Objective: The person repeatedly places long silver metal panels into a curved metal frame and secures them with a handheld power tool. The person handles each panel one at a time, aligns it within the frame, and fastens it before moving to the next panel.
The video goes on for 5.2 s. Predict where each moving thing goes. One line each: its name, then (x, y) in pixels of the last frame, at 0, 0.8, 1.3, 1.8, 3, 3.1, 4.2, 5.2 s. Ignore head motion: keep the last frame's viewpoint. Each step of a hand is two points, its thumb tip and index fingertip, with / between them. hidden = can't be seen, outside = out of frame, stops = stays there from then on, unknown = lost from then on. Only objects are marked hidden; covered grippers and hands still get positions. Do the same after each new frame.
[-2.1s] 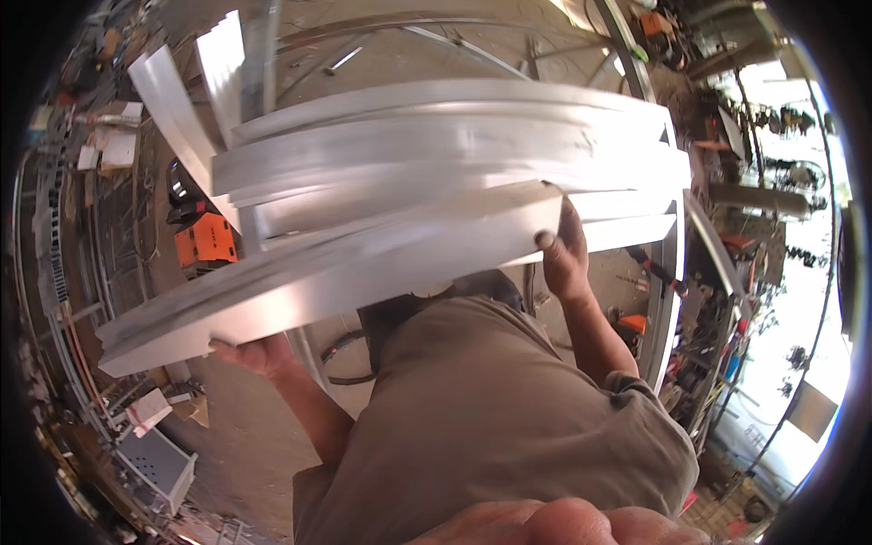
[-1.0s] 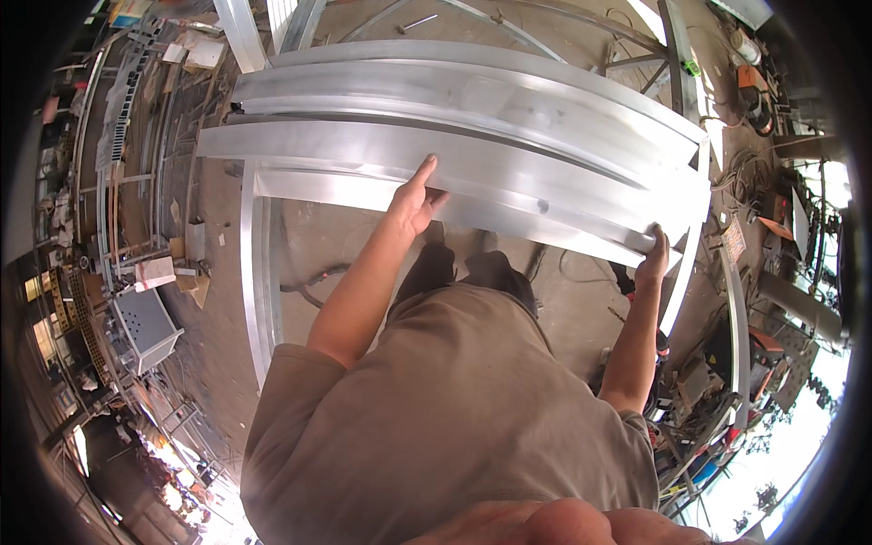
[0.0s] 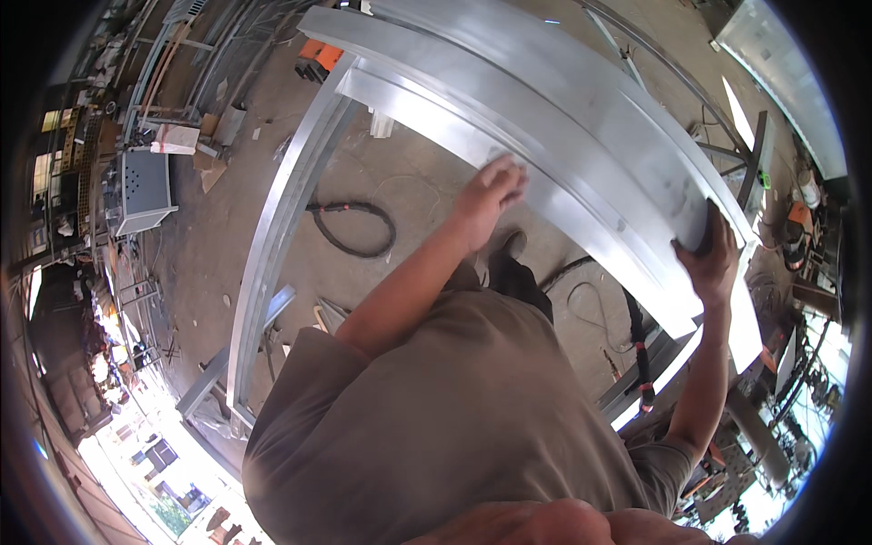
long silver metal panel: (593, 102) (479, 216) (498, 199) (508, 206) (513, 219) (514, 222) (500, 212) (505, 209)
left hand: (505, 165)/(514, 162) (387, 204)/(413, 197) (445, 182)/(461, 184) (477, 180)/(486, 181) (481, 186)/(490, 191) (481, 186)/(489, 191) (440, 158)/(450, 152) (463, 155)/(470, 161)
right hand: (679, 244)/(708, 200) (594, 347)/(600, 339) (626, 323)/(621, 315) (618, 321)/(623, 314) (618, 329)/(619, 321) (618, 328)/(620, 321) (664, 351)/(660, 339) (645, 325)/(632, 320)

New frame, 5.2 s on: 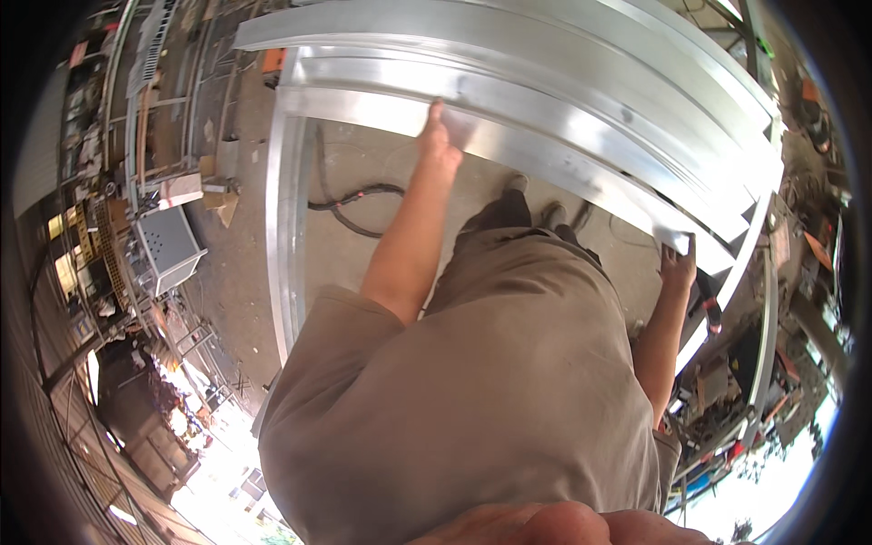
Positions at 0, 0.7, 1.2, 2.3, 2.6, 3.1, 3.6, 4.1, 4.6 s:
long silver metal panel: (515, 147) (512, 154) (513, 152) (561, 167) (558, 164) (551, 160) (515, 149) (535, 164) (576, 172)
left hand: (437, 99)/(449, 104) (444, 107)/(432, 139) (444, 103)/(433, 135) (429, 93)/(439, 107) (424, 94)/(439, 106) (433, 94)/(451, 104) (445, 104)/(440, 125) (441, 112)/(445, 125) (524, 160)/(512, 126)
right hand: (692, 233)/(678, 231) (681, 242)/(684, 239) (680, 240)/(681, 241) (689, 243)/(692, 247) (689, 241)/(692, 245) (686, 239)/(681, 235) (670, 239)/(680, 241) (671, 236)/(666, 236) (680, 244)/(677, 234)

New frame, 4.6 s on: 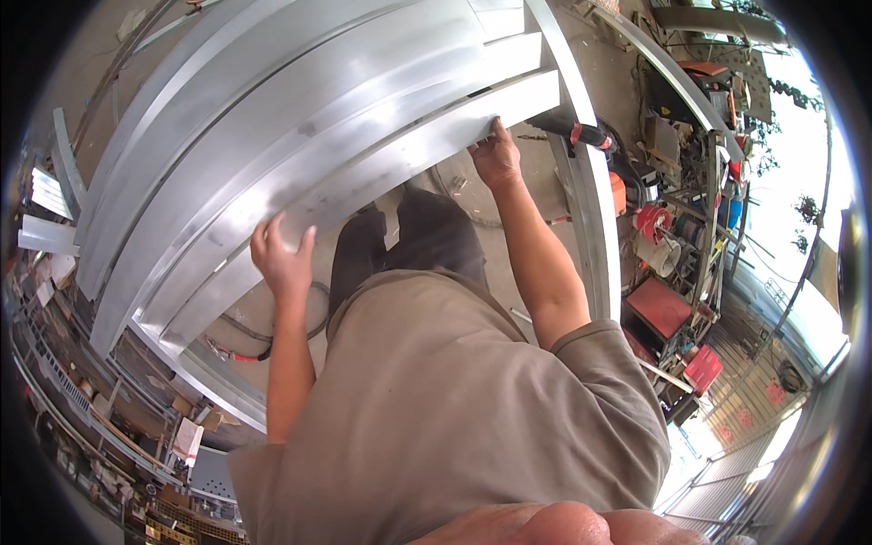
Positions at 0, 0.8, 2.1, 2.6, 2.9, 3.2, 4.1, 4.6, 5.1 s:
long silver metal panel: (347, 188) (389, 155) (397, 153) (391, 158) (375, 166) (367, 167) (363, 171) (358, 172) (355, 174)
handheld welding gun with red grip: hidden hidden (614, 166) (662, 159) (749, 246) (737, 203) (601, 47) (590, 46) (580, 45)
left hand: (305, 231)/(272, 221) (332, 217)/(319, 180) (327, 220)/(318, 182) (327, 216)/(317, 180) (333, 212)/(320, 176) (335, 207)/(324, 171) stops
right hand: (498, 119)/(487, 112) (492, 119)/(480, 113) (589, 167)/(582, 150) (652, 161)/(648, 157) (736, 238)/(734, 224) (744, 195)/(729, 168) (590, 64)/(604, 68) (580, 60)/(596, 66) (571, 62)/(594, 70)

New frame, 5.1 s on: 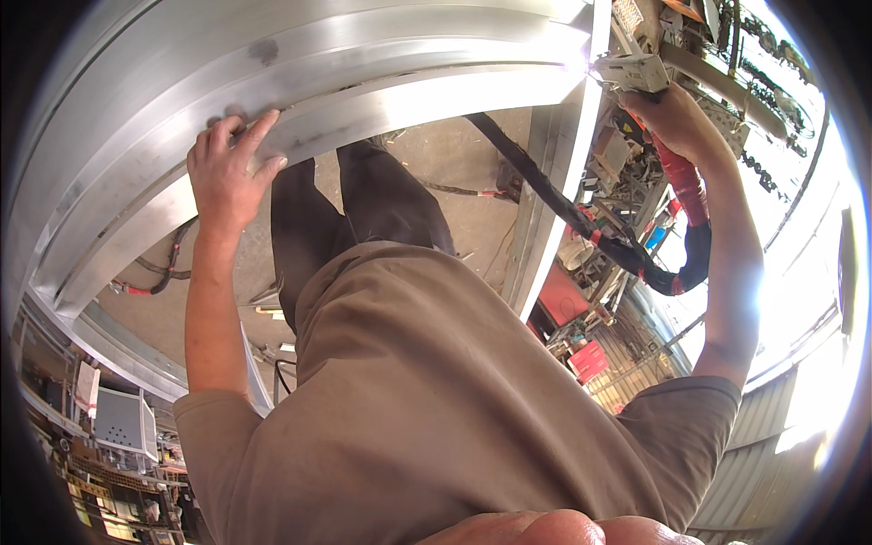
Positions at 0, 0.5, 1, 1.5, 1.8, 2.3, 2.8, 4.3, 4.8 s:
long silver metal panel: (313, 125) (313, 126) (313, 128) (305, 126) (289, 118) (250, 100) stops
long silver metal panel: hidden hidden hidden hidden hidden hidden hidden (212, 278) (331, 318)
handheld welding gun with red grip: (640, 82) (641, 80) (644, 82) (713, 149) (666, 241) (593, 235) (554, 212) hidden hidden
left hand: (275, 160)/(273, 111) (275, 160)/(273, 111) (274, 160)/(275, 113) (276, 159)/(275, 109) (278, 154)/(271, 105) (278, 189)/(248, 164) (280, 233)/(236, 217) (257, 267)/(272, 345) (208, 364)/(211, 385)
right hand: (624, 93)/(636, 109) (625, 90)/(638, 109) (633, 99)/(640, 111) (682, 158)/(683, 159) (652, 239)/(652, 235) (589, 230)/(582, 229) (550, 209)/(546, 209) (638, 214)/(594, 136) (657, 239)/(647, 172)

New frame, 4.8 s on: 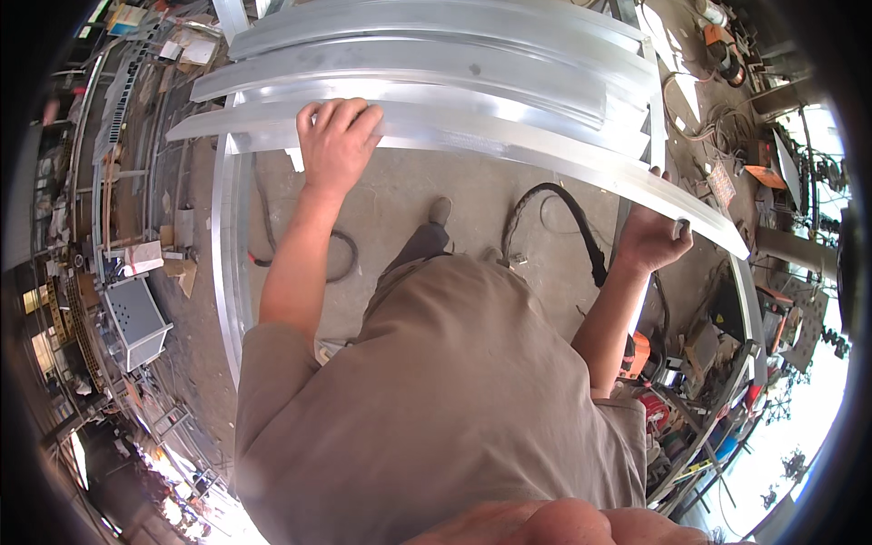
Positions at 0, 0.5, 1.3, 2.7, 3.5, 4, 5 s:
long silver metal panel: (456, 129) (464, 155) (459, 178) (426, 176) (447, 177) stops
left hand: (372, 125)/(375, 114) (372, 145)/(390, 141) (414, 147)/(396, 151) (412, 174)/(400, 156) (392, 171)/(381, 153) (386, 179)/(383, 149) (386, 178)/(383, 148)
right hand: (691, 222)/(676, 182) (705, 245)/(689, 193) (679, 209)/(671, 189) (608, 198)/(592, 195) (579, 193)/(568, 198) (568, 193)/(564, 196) (580, 188)/(564, 191)

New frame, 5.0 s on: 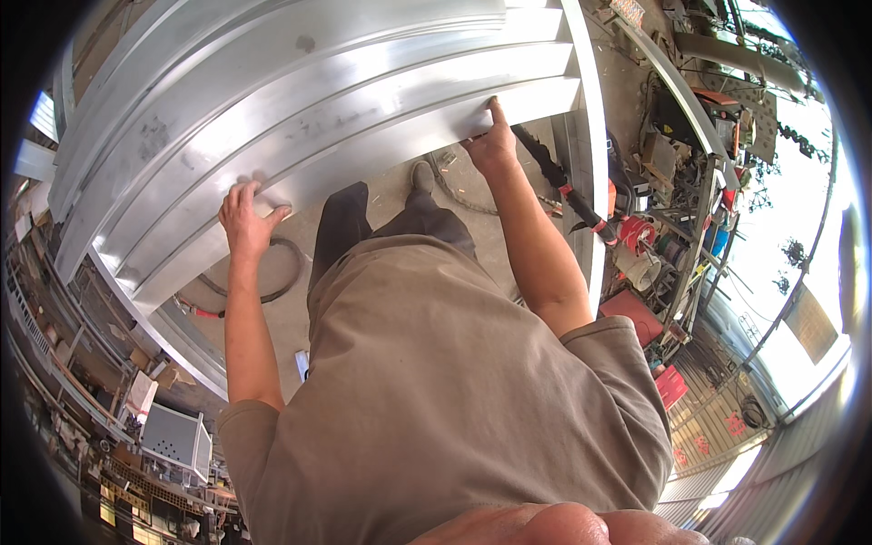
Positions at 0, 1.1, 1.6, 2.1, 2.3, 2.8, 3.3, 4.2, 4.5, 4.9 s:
long silver metal panel: (347, 162) (361, 147) (365, 145) (363, 146) (359, 153) (360, 163) (359, 167) stops
handheld welding gun with red grip: hidden hidden hidden (725, 259) (770, 244) (659, 82) (620, 65) (606, 63) stops
left hand: (282, 210)/(257, 183) (272, 213)/(247, 185) (258, 223)/(239, 193) (264, 216)/(243, 189) (269, 215)/(245, 188) (276, 216)/(253, 188) stops
right hand: (497, 99)/(477, 104) (620, 211)/(618, 212) (579, 226)/(574, 226) (718, 254)/(713, 245) (765, 242)/(763, 215) (658, 113)/(659, 100) (620, 90)/(627, 85) (613, 86)/(621, 86) stops

